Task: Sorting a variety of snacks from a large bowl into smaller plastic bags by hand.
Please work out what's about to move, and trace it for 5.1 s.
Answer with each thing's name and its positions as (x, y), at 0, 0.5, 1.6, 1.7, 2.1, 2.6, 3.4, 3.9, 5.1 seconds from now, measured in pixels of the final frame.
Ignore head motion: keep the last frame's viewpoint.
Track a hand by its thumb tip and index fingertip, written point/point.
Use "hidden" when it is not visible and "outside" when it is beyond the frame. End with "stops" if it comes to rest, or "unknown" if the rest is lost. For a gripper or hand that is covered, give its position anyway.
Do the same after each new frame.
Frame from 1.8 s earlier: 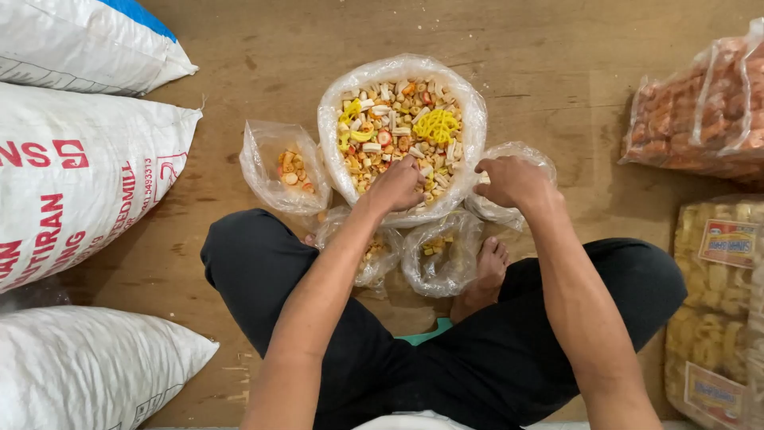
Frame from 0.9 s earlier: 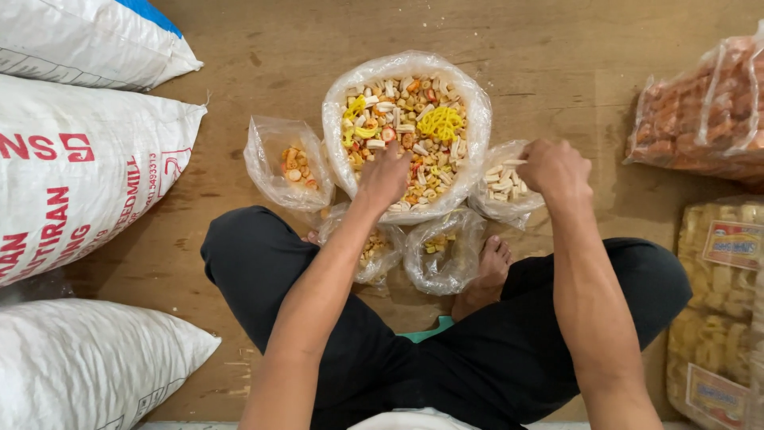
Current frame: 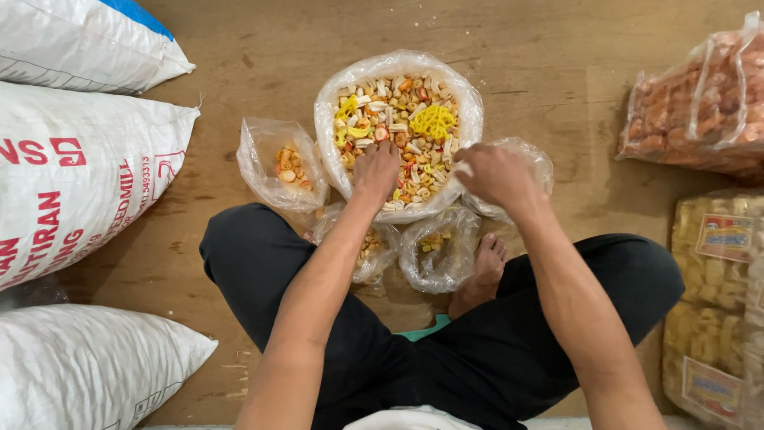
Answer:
left hand: (387, 171)/(391, 152) (389, 166)/(394, 147) (371, 213)/(374, 213) (382, 201)/(386, 199) (380, 206)/(380, 204) (369, 217)/(368, 218) (384, 192)/(375, 184) (357, 217)/(354, 213) (361, 172)/(354, 162)
right hand: (457, 176)/(452, 166) (443, 187)/(444, 178) (427, 192)/(430, 188) (408, 192)/(415, 186) (408, 189)/(407, 186) (434, 157)/(416, 141) (391, 178)/(394, 177) (377, 186)/(382, 178) (366, 161)/(369, 164)

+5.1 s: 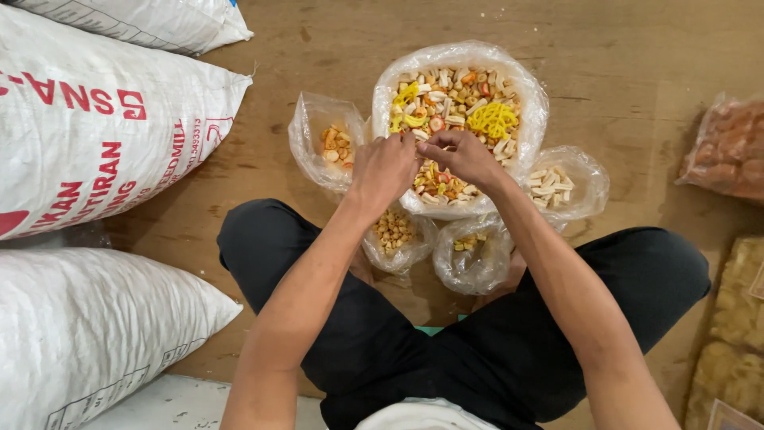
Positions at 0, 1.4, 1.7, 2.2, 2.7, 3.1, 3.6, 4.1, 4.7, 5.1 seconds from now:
left hand: (414, 162)/(408, 151) (397, 205)/(394, 194) (393, 203)/(390, 195) (398, 189)/(396, 184) (407, 165)/(404, 165) (384, 202)/(380, 191) (392, 198)/(389, 190) (394, 180)/(392, 180) (388, 205)/(388, 199) (393, 200)/(393, 195)
right hand: (422, 151)/(424, 155) (409, 181)/(404, 170) (410, 180)/(416, 171) (417, 178)/(417, 170) (418, 154)/(409, 152) (405, 173)/(398, 165) (412, 173)/(412, 168) (405, 169)/(409, 165) (419, 177)/(416, 173) (422, 176)/(422, 170)

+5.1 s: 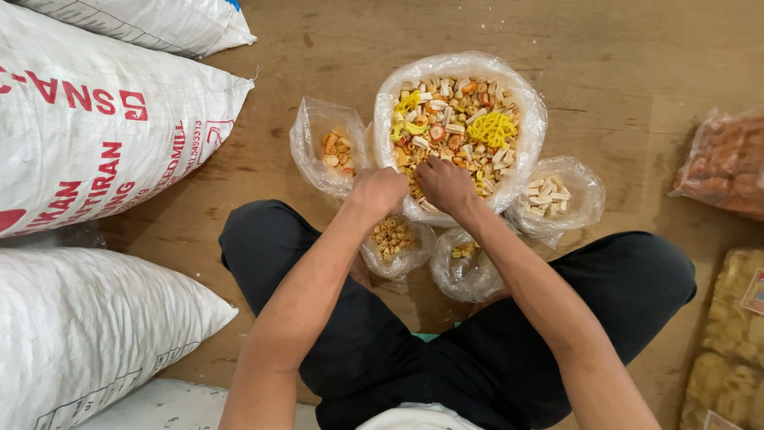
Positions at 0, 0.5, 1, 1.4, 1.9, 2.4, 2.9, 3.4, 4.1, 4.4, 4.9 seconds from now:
left hand: (394, 206)/(393, 200) (405, 174)/(399, 173) (390, 202)/(388, 197) (386, 199)/(389, 198) (391, 194)/(395, 198) (390, 188)/(390, 190) (407, 164)/(406, 167) (390, 209)/(388, 194) (396, 204)/(392, 191) (396, 203)/(394, 190) (433, 169)/(431, 171)
right hand: (422, 183)/(422, 177) (416, 166)/(416, 170) (418, 164)/(418, 156) (415, 177)/(408, 169) (418, 177)/(410, 165) (421, 175)/(426, 171) (417, 164)/(411, 163) (405, 188)/(404, 181) (404, 189)/(406, 182) (404, 190)/(406, 184) (444, 162)/(438, 166)

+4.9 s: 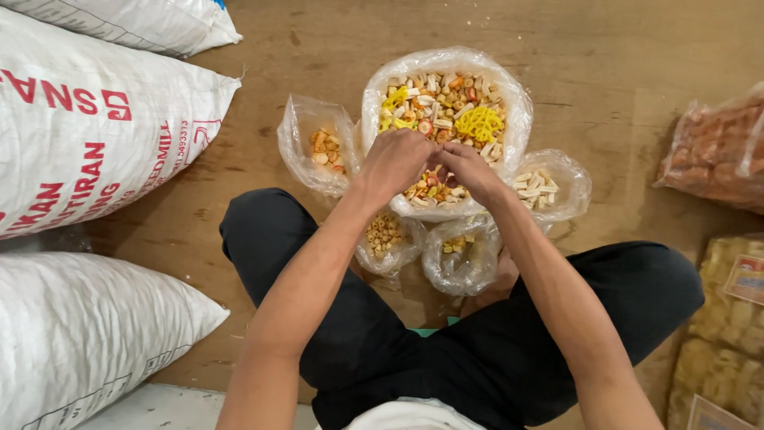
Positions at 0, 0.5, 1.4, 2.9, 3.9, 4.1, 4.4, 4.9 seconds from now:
left hand: (422, 164)/(421, 166) (394, 206)/(398, 200) (425, 175)/(418, 149) (365, 200)/(357, 189) (372, 209)/(366, 198) (361, 156)/(357, 154) (384, 166)/(378, 163) (372, 192)/(387, 167)
right hand: (433, 156)/(427, 161) (475, 155)/(468, 142) (424, 161)/(425, 162) (399, 160)/(400, 153) (400, 161)/(392, 151) (408, 151)/(404, 147) (400, 172)/(391, 154) (402, 176)/(390, 157)

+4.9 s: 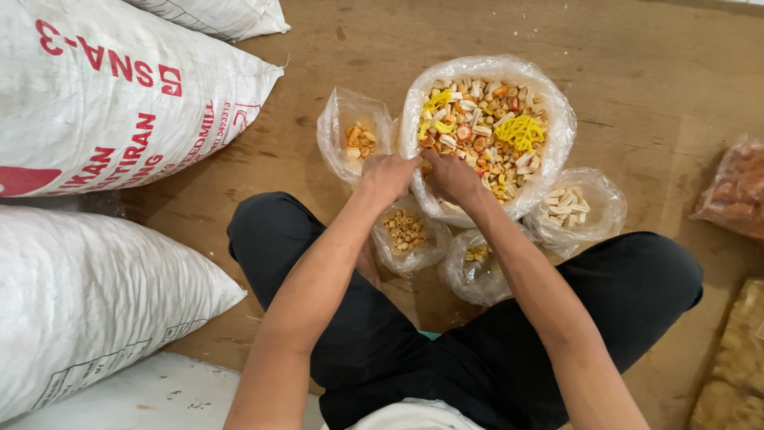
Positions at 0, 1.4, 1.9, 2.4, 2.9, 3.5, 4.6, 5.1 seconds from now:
flat orange cracker: hidden (539, 173) (494, 166) hidden hidden hidden hidden hidden
left hand: (403, 190)/(420, 167) (379, 125)/(372, 117) (482, 175)/(487, 174) (371, 151)/(362, 154) (406, 178)/(396, 176) (421, 174)/(428, 150) (412, 196)/(403, 184) (425, 166)/(427, 158)
right hand: (433, 178)/(424, 158) (547, 166)/(552, 159) (505, 171)/(512, 151) (491, 197)/(492, 186) (442, 186)/(424, 162) (431, 160)/(434, 146) (436, 172)/(435, 167) (432, 155)/(438, 135)

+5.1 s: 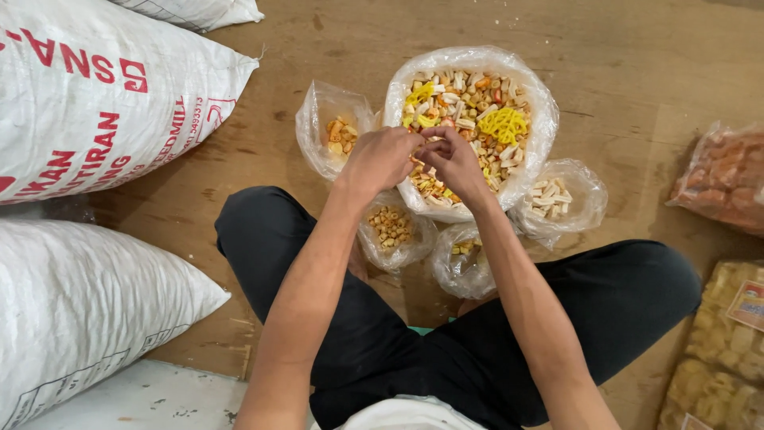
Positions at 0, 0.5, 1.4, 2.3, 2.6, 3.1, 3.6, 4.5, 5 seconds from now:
white stick snack: hidden hidden hidden hidden (467, 124) (539, 168) hidden hidden hidden
left hand: (411, 165)/(413, 157) (393, 214)/(386, 200) (399, 187)/(404, 161) (391, 204)/(388, 192) (397, 193)/(390, 180) (429, 166)/(430, 161) (432, 156)/(433, 149) (419, 156)/(419, 157) (511, 179)/(509, 169)
right hand: (418, 154)/(422, 133) (409, 168)/(400, 144) (420, 161)/(417, 168) (447, 149)/(454, 132) (452, 146)/(463, 131) (534, 176)/(538, 179) (557, 200)/(563, 179) (528, 214)/(526, 195) (521, 184)/(524, 174)

